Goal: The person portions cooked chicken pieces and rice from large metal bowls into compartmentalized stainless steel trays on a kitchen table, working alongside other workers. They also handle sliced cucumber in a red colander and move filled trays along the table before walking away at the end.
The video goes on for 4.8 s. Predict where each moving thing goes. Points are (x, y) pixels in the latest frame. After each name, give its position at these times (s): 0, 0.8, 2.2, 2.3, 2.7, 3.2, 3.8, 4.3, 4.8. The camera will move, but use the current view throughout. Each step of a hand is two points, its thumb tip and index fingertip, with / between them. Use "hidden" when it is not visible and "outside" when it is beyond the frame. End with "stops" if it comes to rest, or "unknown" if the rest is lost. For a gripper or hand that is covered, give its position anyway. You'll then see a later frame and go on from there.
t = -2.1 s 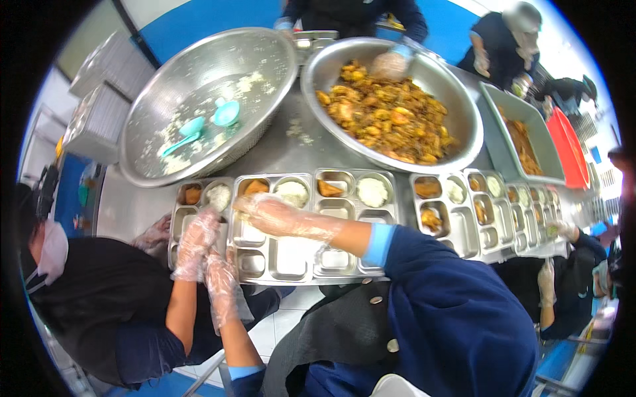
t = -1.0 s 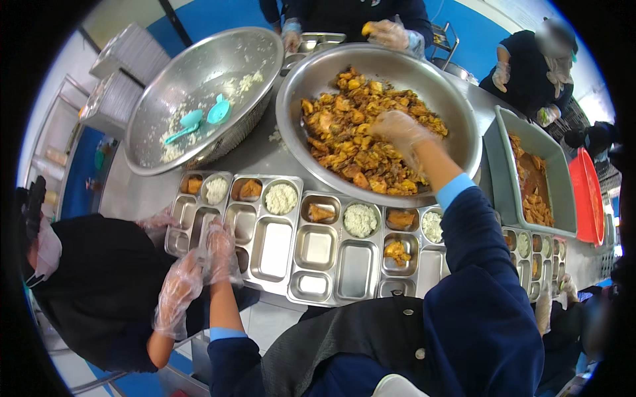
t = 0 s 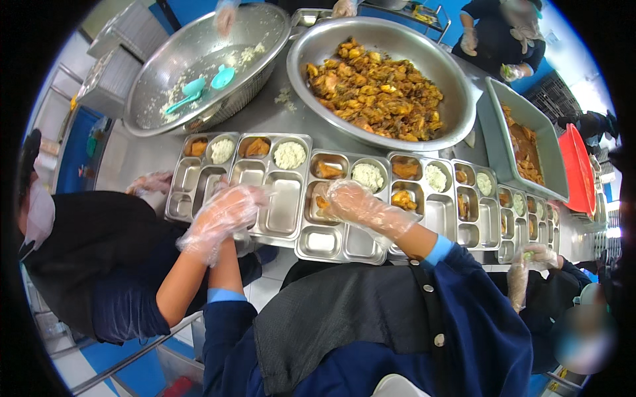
steel compartment tray: (202, 177) (202, 177) (202, 177) (202, 177) (202, 177) (202, 177) (202, 177) (204, 196) (315, 175)
steel compartment tray: (270, 187) (262, 200) (267, 200) (264, 197) (266, 198) (263, 199) (263, 197) (266, 202) (380, 190)
steel compartment tray: (345, 206) (345, 206) (345, 206) (345, 206) (345, 206) (345, 206) (345, 206) (345, 206) (445, 207)
steel compartment tray: (421, 203) (421, 203) (421, 203) (421, 203) (421, 203) (421, 203) (421, 203) (421, 203) (496, 210)
steel compartment tray: (475, 205) (475, 205) (475, 205) (475, 205) (475, 205) (475, 205) (480, 205) (474, 225) (517, 230)
left hand: (255, 198)/(257, 190) (226, 199)/(218, 196) (230, 201)/(224, 199) (230, 198)/(223, 199) (233, 204)/(225, 203) (232, 209)/(224, 208) (231, 208)/(224, 205) (236, 211)/(232, 208) (346, 192)/(336, 186)
right hand: (327, 207)/(324, 193) (370, 99)/(370, 96) (386, 60)/(377, 58) (385, 72)/(377, 66) (427, 120)/(428, 107) (408, 125)/(409, 116) (462, 209)/(469, 207) (447, 239)/(455, 233) (500, 237)/(506, 232)

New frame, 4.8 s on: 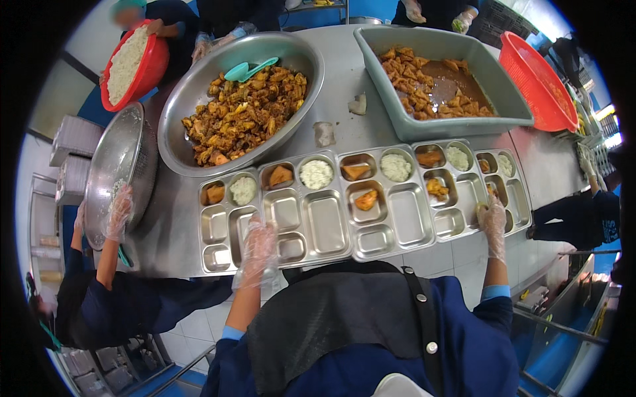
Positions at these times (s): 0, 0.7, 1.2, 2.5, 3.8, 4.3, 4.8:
teal plastic rice scoop: (245, 71) (245, 71) (245, 71) (270, 56) (145, 43) stops
large steel bowl of chicken: (240, 106) (240, 106) (227, 106) (225, 111) (224, 106) (230, 107) (233, 107)
steel compartment tray: (231, 220) (275, 218) (280, 213) stops
steel compartment tray: (304, 208) (363, 192) stops
steel compartment tray: (385, 201) (430, 188) stops
steel compartment tray: (449, 189) (480, 182) (466, 171) stops
steel compartment tray: (501, 191) (521, 173) stops
left hand: (268, 225)/(260, 220) (233, 216)/(225, 207) (192, 151)/(170, 148) (184, 156)/(163, 148) (183, 155)/(163, 148) (187, 154)/(166, 145) (188, 154)/(167, 144)
right hand: (481, 206)/(489, 195) (482, 160)/(487, 147) (274, 139)/(272, 128) (291, 51)/(295, 46) (236, 70)/(239, 67) (227, 92)/(227, 88) (241, 78)/(231, 78)

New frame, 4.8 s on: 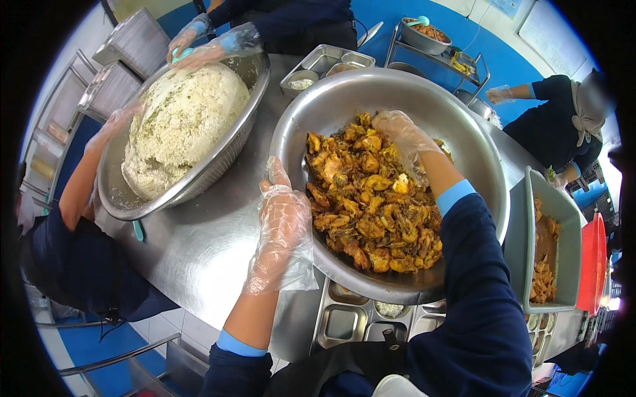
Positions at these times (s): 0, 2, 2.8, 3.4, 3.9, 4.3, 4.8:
large steel bowl of chicken: (389, 185) (417, 218) (417, 218) (394, 186) (391, 188) stops
left hand: (295, 196)/(269, 160) (407, 329)/(410, 313) (383, 328)/(384, 296) (293, 175)/(262, 150) (289, 176)/(264, 147) stops
right hand: (385, 137)/(374, 128) (435, 333)/(431, 321) (432, 336)/(431, 331) (445, 223)/(446, 211) (367, 150)/(363, 143) (371, 136)/(361, 131) (368, 142)/(356, 132)

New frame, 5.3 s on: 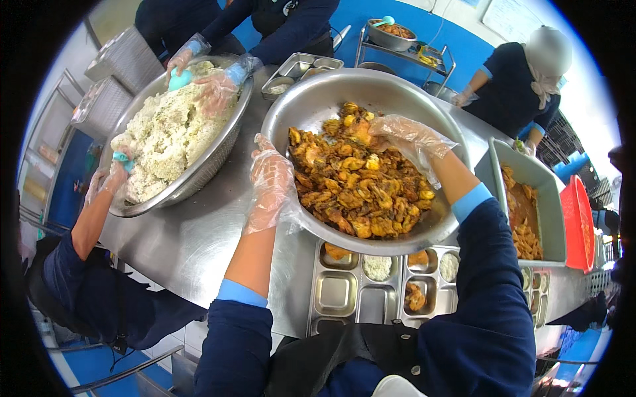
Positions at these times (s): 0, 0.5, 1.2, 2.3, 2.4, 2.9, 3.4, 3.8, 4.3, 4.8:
right hand: (384, 126)/(377, 128) (344, 153)/(338, 145) (317, 152)/(313, 150) (319, 146)/(318, 136) (343, 138)/(343, 131) (321, 145)/(314, 142) (368, 130)/(359, 118) (386, 169)/(381, 152) (409, 168)/(408, 167) (411, 172)/(411, 168)

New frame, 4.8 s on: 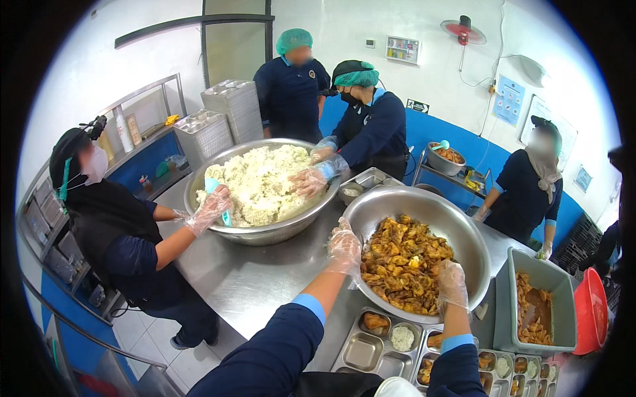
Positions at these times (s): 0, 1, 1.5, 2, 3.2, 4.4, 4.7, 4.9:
large steel bowl of chicken: (415, 254) (414, 255) (414, 256) (415, 255) (397, 254) (404, 256) (398, 258) (393, 258)
left hand: (351, 243)/(338, 219) (351, 244)/(337, 219) (350, 242)/(337, 219) (350, 242)/(337, 219) (325, 234)/(317, 218) (334, 247)/(324, 221) (325, 245)/(317, 220) (320, 244)/(313, 220)
right hand: (442, 271)/(443, 268) (440, 277)/(438, 270) (437, 272)/(437, 272) (437, 272)/(437, 275) (422, 270)/(421, 272) (423, 274)/(424, 275) (413, 280)/(413, 278) (404, 279)/(403, 281)

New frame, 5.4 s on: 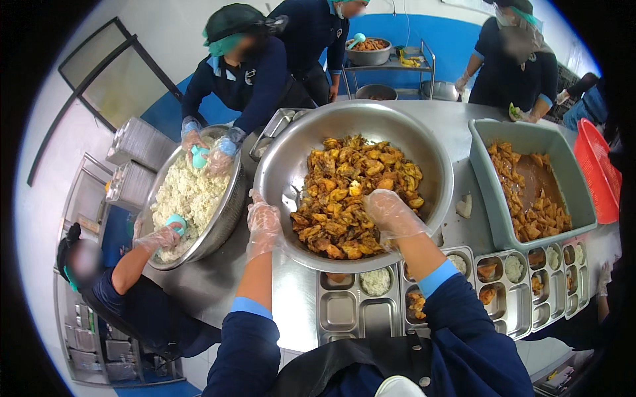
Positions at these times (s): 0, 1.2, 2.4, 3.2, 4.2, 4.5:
large steel bowl of chicken: (353, 186) (340, 192) (338, 191) (337, 191) (348, 184) (345, 182)
left hand: (270, 210)/(249, 194) (278, 207)/(257, 192) (279, 207)/(256, 191) (278, 207)/(257, 192) (292, 201)/(276, 183) (282, 196)/(266, 179)
right hand: (375, 211)/(375, 211) (321, 185)/(313, 181) (321, 159)/(322, 163) (299, 186)/(298, 178) (311, 170)/(309, 168) (329, 186)/(327, 171)

